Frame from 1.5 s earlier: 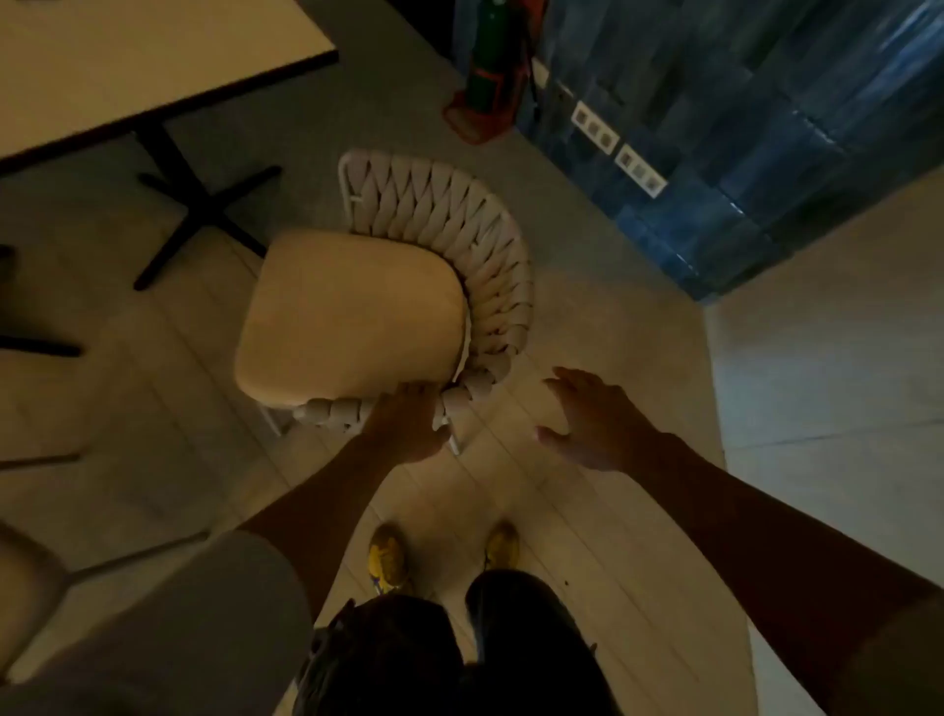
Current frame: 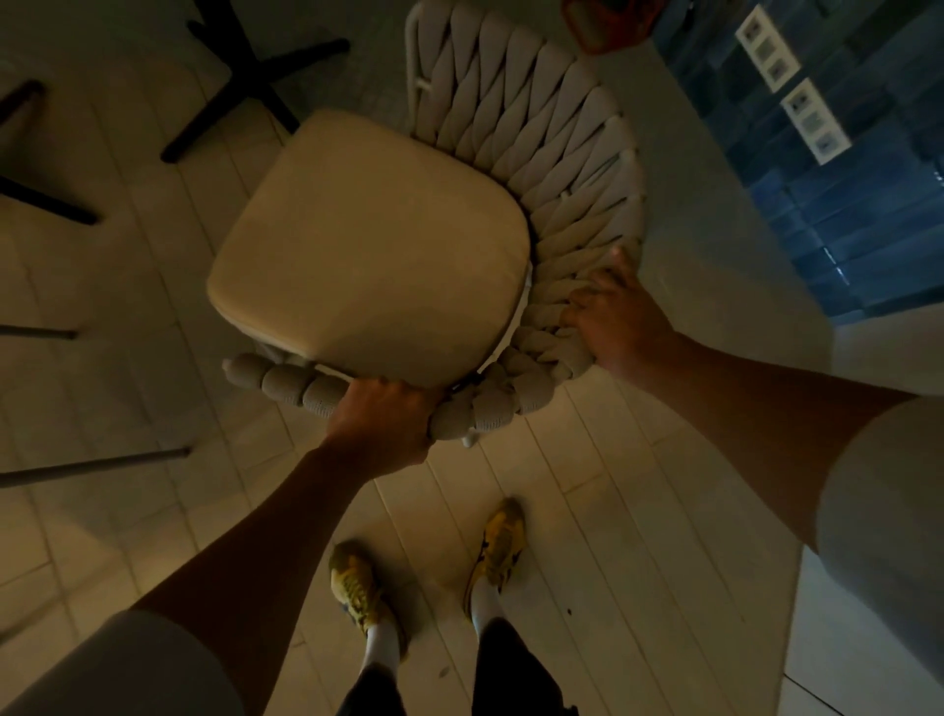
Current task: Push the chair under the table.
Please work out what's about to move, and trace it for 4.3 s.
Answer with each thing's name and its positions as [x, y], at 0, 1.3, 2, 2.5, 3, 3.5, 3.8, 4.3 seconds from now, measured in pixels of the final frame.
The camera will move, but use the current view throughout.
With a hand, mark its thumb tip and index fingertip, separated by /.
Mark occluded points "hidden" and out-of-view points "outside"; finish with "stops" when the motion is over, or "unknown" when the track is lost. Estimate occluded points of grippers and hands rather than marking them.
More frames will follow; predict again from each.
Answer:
beige woven-back chair: [420, 258] [290, 361] [303, 357] [311, 352] [270, 378] [213, 392] [206, 399] [230, 391]
left hand: [425, 427]/[436, 403] [257, 590]/[280, 499] [380, 535]/[372, 484] [378, 539]/[373, 484] [297, 582]/[308, 519] [215, 602]/[229, 539] [218, 599]/[229, 543] [212, 604]/[231, 555]
right hand: [578, 325]/[572, 322] [390, 526]/[395, 509] [506, 446]/[499, 358] [529, 420]/[511, 359] [478, 477]/[472, 411] [429, 515]/[433, 444] [397, 455]/[393, 453] [452, 367]/[502, 381]

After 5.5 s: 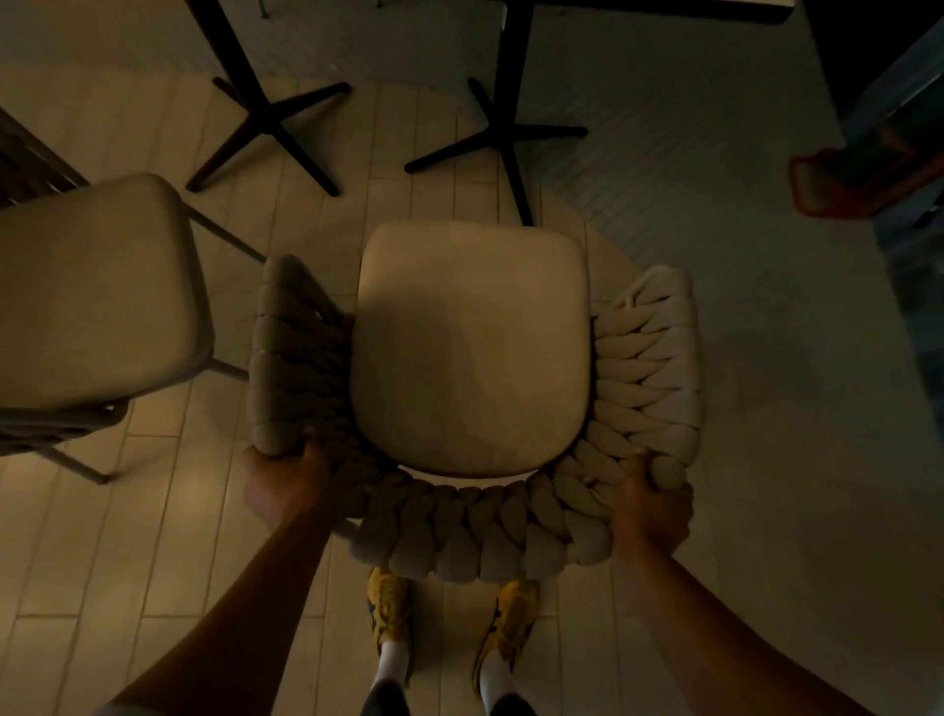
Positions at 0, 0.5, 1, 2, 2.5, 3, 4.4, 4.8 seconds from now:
beige woven-back chair: [472, 384] [479, 356] [481, 317] [476, 312] [490, 277] [497, 242] [493, 217] [495, 201]
left hand: [313, 429]/[284, 441] [330, 384]/[298, 395] [348, 335]/[314, 340] [499, 456]/[476, 400] [527, 362]/[493, 336] [532, 263]/[490, 272] [515, 172]/[478, 187] [516, 182]/[478, 195]
right hand: [649, 448]/[658, 478] [657, 396]/[665, 423] [657, 346]/[670, 367] [541, 422]/[575, 415] [571, 331]/[599, 344] [574, 260]/[595, 272] [554, 176]/[573, 186] [559, 186]/[573, 188]

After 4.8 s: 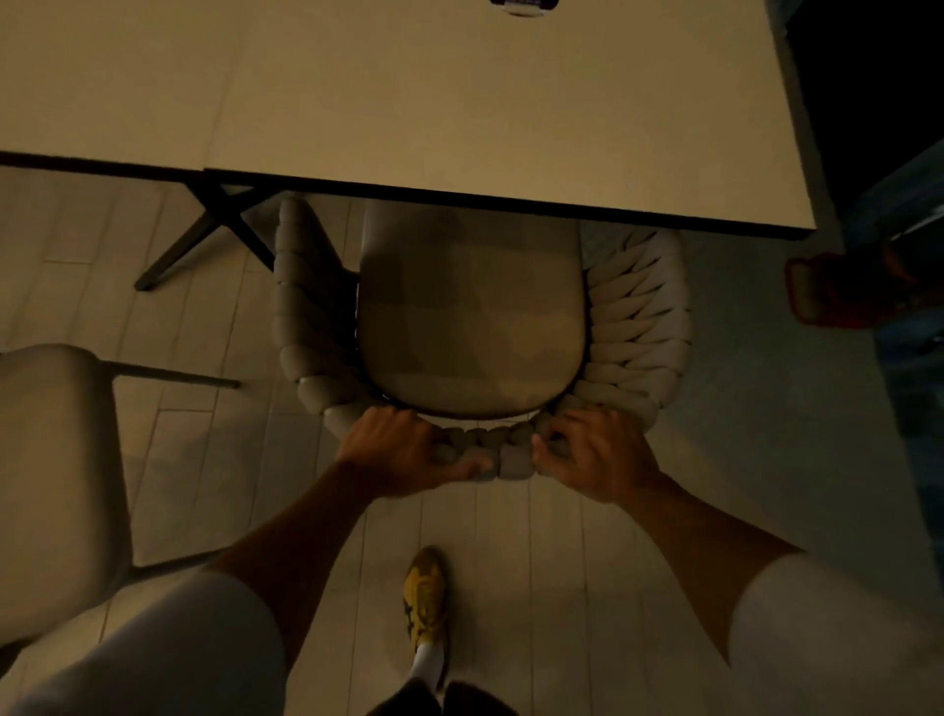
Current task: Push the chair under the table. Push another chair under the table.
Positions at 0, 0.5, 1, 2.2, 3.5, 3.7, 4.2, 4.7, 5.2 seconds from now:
beige woven-back chair: [475, 325] [96, 535] stops
beige woven-back chair: [53, 487] [53, 487] [53, 487] [53, 487] outside [9, 446] [55, 505] [91, 519] [141, 523]
left hand: [484, 465]/[441, 442] [433, 608]/[417, 549] outside outside outside outside outside outside outside
right hand: [538, 436]/[554, 437] [562, 619]/[583, 626] outside outside outside outside outside outside outside

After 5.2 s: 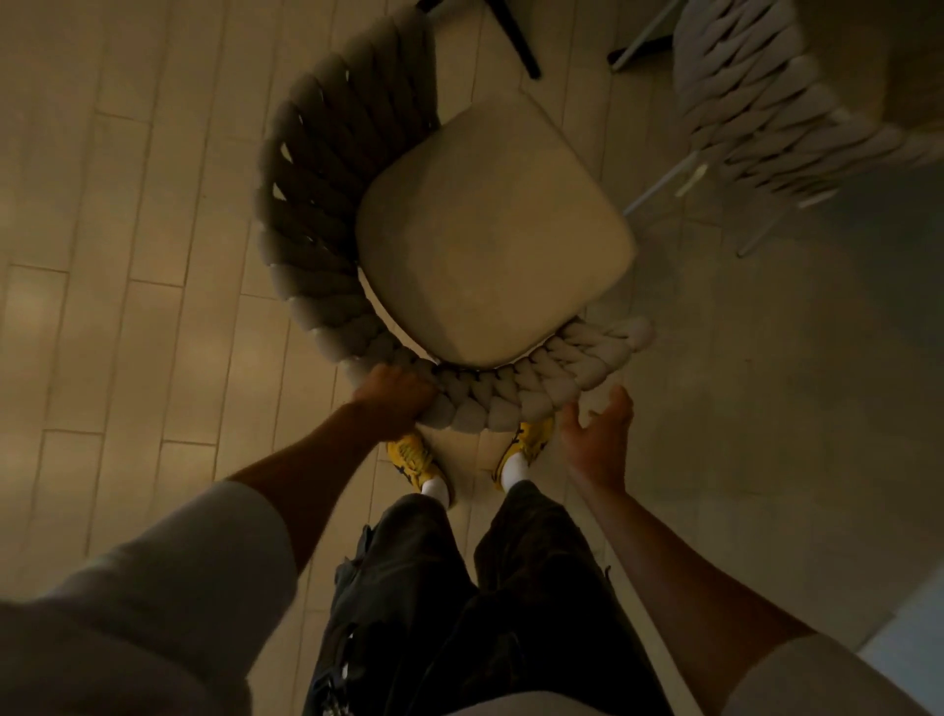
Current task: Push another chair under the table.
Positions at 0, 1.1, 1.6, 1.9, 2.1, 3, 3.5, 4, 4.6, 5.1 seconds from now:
beige woven-back chair: [465, 244] [525, 277] [516, 275] [509, 273] [497, 269] [475, 253] [469, 254] [462, 236] [464, 159] [473, 85]
left hand: [411, 411]/[426, 390] [367, 239]/[344, 189] [340, 267]/[315, 219] [334, 284]/[301, 242] [326, 305]/[288, 271] [357, 352]/[280, 317] [396, 425]/[382, 371] [392, 407]/[395, 359] [400, 341]/[397, 302] [403, 267]/[407, 239]
right hand: [569, 398]/[614, 382] [575, 423]/[625, 428] [575, 423]/[627, 432] [588, 415]/[637, 423] [592, 401]/[643, 400] [593, 361]/[614, 326] [488, 429]/[519, 393] [481, 420]/[512, 385] [494, 349]/[508, 319] [502, 283]/[513, 261]

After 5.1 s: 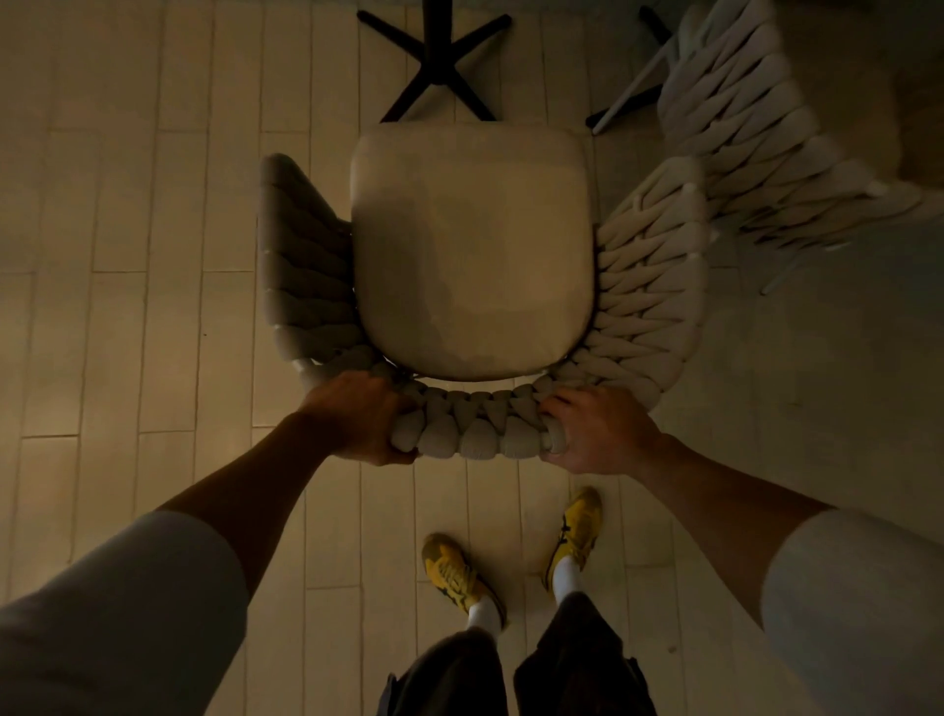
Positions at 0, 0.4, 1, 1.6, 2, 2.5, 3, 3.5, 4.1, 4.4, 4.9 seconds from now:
beige woven-back chair: [475, 281] [471, 247] [472, 210] [472, 179] [473, 162] [474, 144] [478, 142] [477, 146] [487, 136] [493, 123] [493, 123]
left hand: [422, 456]/[421, 412] [419, 409]/[421, 368] [418, 352]/[422, 315] [421, 309]/[420, 277] [422, 283]/[421, 253] [430, 251]/[424, 227] [430, 254]/[432, 220] [428, 259]/[430, 229] [445, 248]/[431, 214] [454, 280]/[435, 257] [419, 263]/[391, 238]
right hand: [535, 450]/[541, 414] [531, 406]/[536, 370] [526, 353]/[532, 323] [528, 315]/[538, 284] [527, 287]/[535, 261] [532, 263]/[549, 235] [535, 263]/[553, 236] [530, 265]/[549, 243] [553, 258]/[561, 236] [570, 262]/[566, 232] [577, 225]/[613, 230]

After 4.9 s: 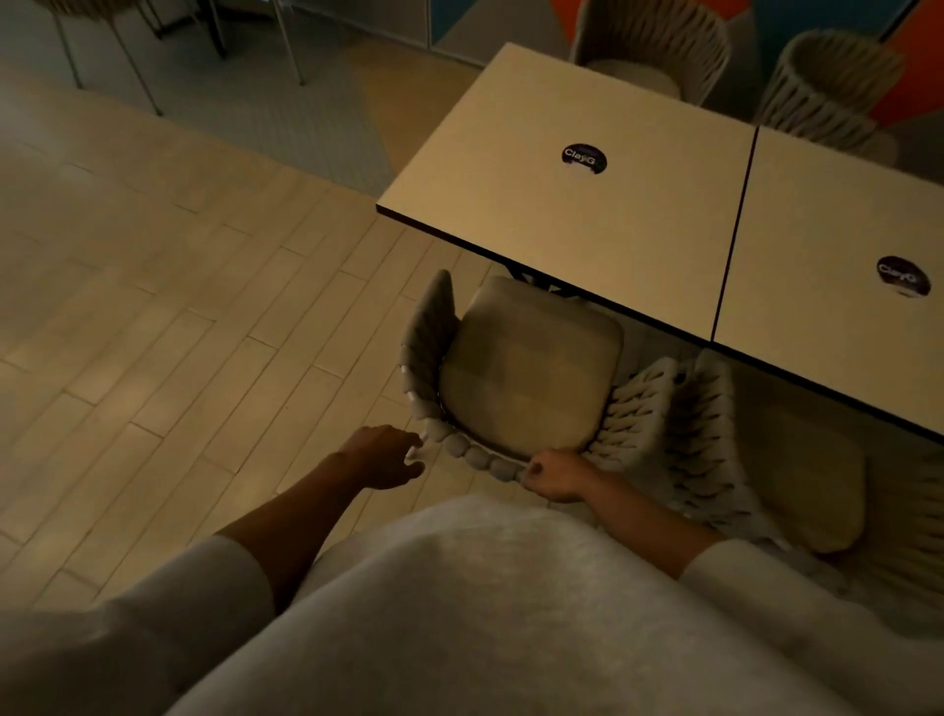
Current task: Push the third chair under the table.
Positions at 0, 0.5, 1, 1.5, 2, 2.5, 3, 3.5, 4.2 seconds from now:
left hand: [423, 464]/[419, 439] [446, 459]/[449, 422] [501, 493]/[516, 473] [630, 629]/[636, 604] outside outside outside outside outside
right hand: [525, 480]/[546, 493] [524, 495]/[542, 485] [596, 607]/[634, 615] outside outside outside outside outside outside

